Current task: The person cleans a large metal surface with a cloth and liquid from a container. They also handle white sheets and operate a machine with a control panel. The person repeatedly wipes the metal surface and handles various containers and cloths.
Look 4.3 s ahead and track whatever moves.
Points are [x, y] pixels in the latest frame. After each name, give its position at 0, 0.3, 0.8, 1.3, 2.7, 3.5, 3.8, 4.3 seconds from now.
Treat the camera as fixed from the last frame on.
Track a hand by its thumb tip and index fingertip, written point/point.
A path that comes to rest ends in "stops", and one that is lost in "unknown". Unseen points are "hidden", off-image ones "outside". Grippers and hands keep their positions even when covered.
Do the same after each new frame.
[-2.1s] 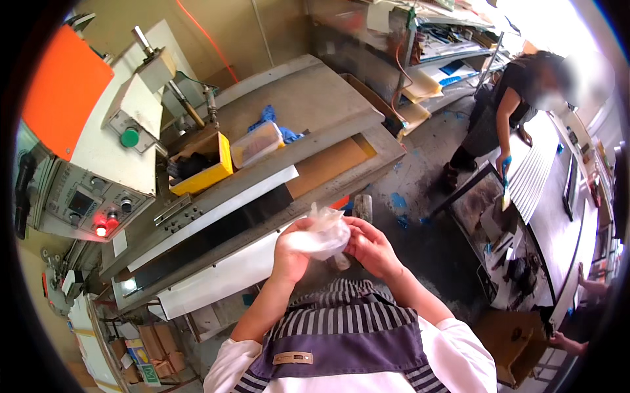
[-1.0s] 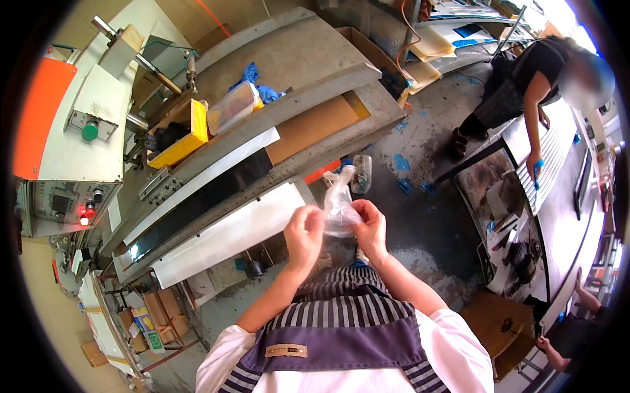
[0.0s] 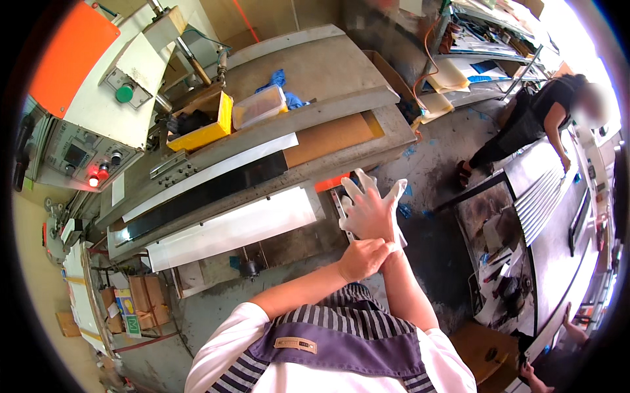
large white paper sheet: [209, 172] [209, 172] [209, 172] [209, 172] [209, 172] [209, 172] [209, 172] [211, 192]
grey ribbed control knob: [88, 140] [88, 140] [88, 140] [88, 140] [120, 102] [94, 133] stops
left hand: [387, 252]/[392, 247] [391, 263]/[396, 258] [357, 279]/[365, 266] [147, 186]/[116, 181] [188, 305]/[187, 295] [187, 298]/[188, 288] [163, 277]/[158, 268] [140, 240]/[131, 243]
right hand: [379, 204]/[362, 189] [404, 185]/[384, 173] [361, 216]/[360, 212] [377, 281]/[378, 279] [136, 108]/[126, 98] [106, 134]/[124, 122] [179, 211]/[183, 202] [226, 209]/[229, 201]

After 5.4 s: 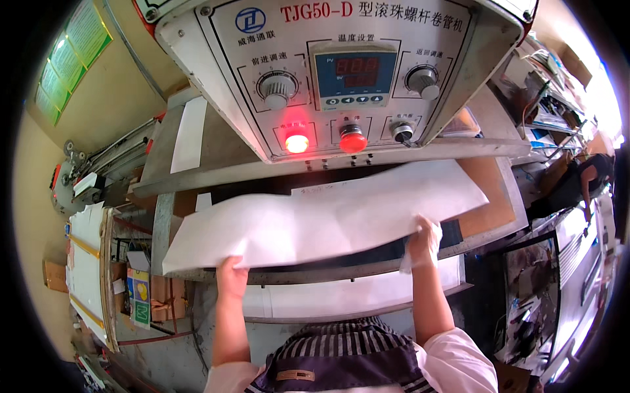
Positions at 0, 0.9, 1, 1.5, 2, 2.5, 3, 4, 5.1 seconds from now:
large white paper sheet: [330, 220] [98, 146] [120, 128] hidden hidden hidden [195, 151] stops
wide black strip with white labels: [330, 184] [330, 184] [330, 184] [330, 184] [335, 187] [330, 196] [380, 275] outside hidden
left hand: [237, 255]/[236, 240] [116, 166]/[120, 157] [136, 141]/[137, 136] [202, 152]/[203, 156] [256, 232]/[261, 232] [322, 227]/[347, 238] [318, 231]/[328, 226] outside outside
right hand: [422, 218]/[425, 207] [333, 301]/[334, 267] [347, 297]/[351, 265] [449, 182]/[455, 177] [442, 164]/[446, 166] [449, 210]/[446, 197] [459, 370]/[460, 359] outside outside

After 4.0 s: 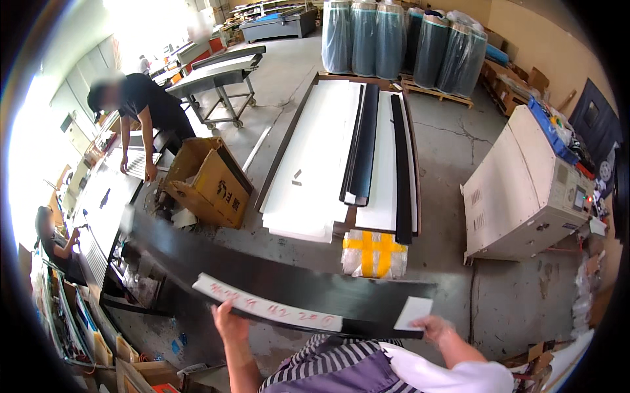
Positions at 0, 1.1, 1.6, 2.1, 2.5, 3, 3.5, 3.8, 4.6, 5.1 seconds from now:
wide black strip with white labels: [276, 290] [306, 124] [276, 154] hidden hidden hidden hidden hidden hidden hidden
left hand: [227, 304]/[223, 290] [290, 210]/[289, 196] [255, 361]/[248, 359] outside outside outside unknown
right hand: [412, 324]/[407, 319] [304, 194]/[302, 195] [278, 294]/[278, 294] [241, 360]/[237, 360] outside outside outside outside unknown

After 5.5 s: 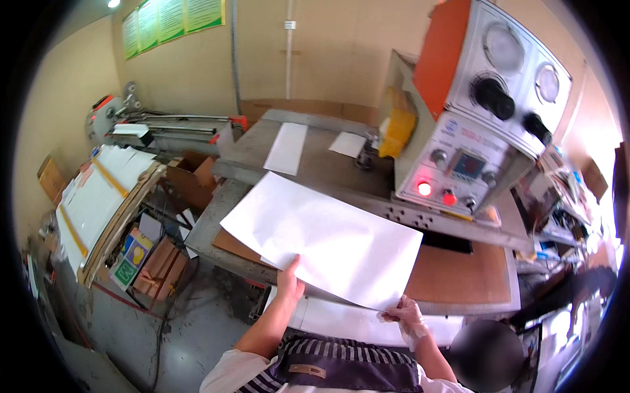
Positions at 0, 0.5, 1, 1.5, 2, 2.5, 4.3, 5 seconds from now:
large white paper sheet: [323, 239] [437, 273] [442, 279] [374, 296] [378, 285] [405, 261] [429, 231] hidden
grey ribbed control knob: [489, 179] [489, 179] [489, 179] [489, 179] [489, 179] [489, 179] [489, 179] [481, 168]
left hand: [300, 256]/[300, 250] [387, 328]/[391, 287] [357, 297]/[361, 284] [245, 260]/[251, 257] [248, 252]/[251, 248] [270, 227]/[273, 225] [347, 191]/[341, 191] [344, 202]/[338, 199]
right hand: [388, 305]/[394, 290] [402, 310]/[400, 296] [443, 310]/[429, 299] [455, 338]/[449, 339] [467, 327]/[467, 323] [469, 307]/[469, 305] [493, 202]/[501, 177] [475, 189]/[476, 177]

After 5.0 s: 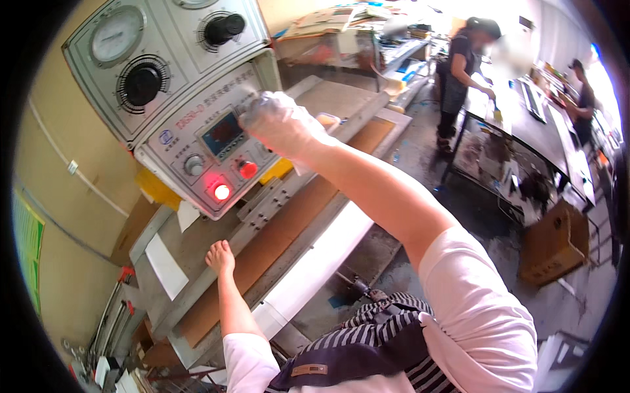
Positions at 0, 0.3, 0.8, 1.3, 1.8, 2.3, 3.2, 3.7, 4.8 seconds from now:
clear plastic container: [328, 124] [328, 124] [328, 124] [328, 124] [328, 124] [327, 133] [362, 158] [359, 160] [357, 154]
clear plastic lid: [326, 121] [326, 121] [326, 121] [326, 121] [326, 121] [326, 129] [362, 151] [359, 153] [346, 155]
reddish-brown cloth: hidden hidden hidden hidden hidden hidden [345, 198] [350, 195] [353, 181]
left hand: [225, 241]/[221, 243] [227, 242]/[224, 245] [301, 257]/[294, 243] [417, 272]/[416, 261] [335, 163]/[318, 146] [328, 149]/[307, 134] [349, 180]/[331, 180] [351, 186]/[338, 196] [322, 186]/[316, 187]
right hand: [266, 128]/[256, 119] [300, 180]/[286, 150] [473, 329]/[476, 327] [487, 297]/[488, 305] [480, 294]/[482, 297] [477, 269]/[477, 272] [365, 167]/[366, 161] [371, 159]/[375, 158] [363, 151]/[364, 156]

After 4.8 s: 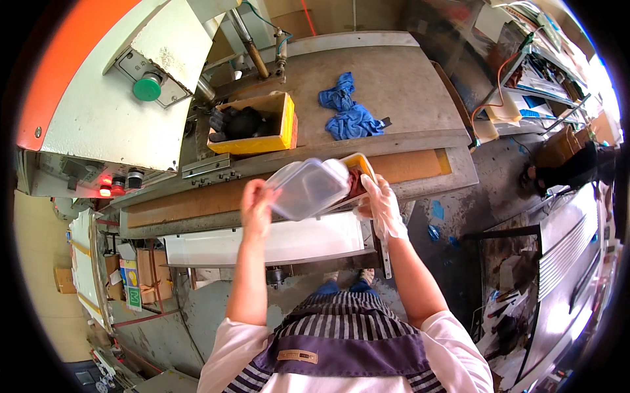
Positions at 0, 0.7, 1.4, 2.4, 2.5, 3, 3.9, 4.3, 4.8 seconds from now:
clear plastic container: [349, 180] [366, 179] [364, 199] [358, 200] [359, 204] [320, 240] [339, 237] stops
clear plastic lid: [307, 189] [283, 192] [294, 193] stops
reddish-brown cloth: [352, 182] [362, 180] [362, 202] [284, 188] stops
crumpled blue cloth: [353, 123] [353, 123] [353, 123] [353, 123] [353, 123] [353, 123] [350, 99] [368, 189] [364, 261]
left hand: [270, 190]/[265, 185] [270, 215]/[268, 203] [348, 206]/[355, 189] [274, 203]/[269, 181] [284, 205]/[274, 183] [299, 242]/[287, 226] [335, 106]/[330, 95] [341, 196]/[341, 173] [350, 255]/[355, 239]
right hand: [366, 179]/[372, 178] [391, 185]/[389, 187] [379, 212]/[379, 206] [382, 214]/[378, 209] [384, 216]/[380, 212] [348, 247]/[343, 246] [396, 270]/[393, 264] [391, 245]/[401, 216] [369, 268]/[367, 258]

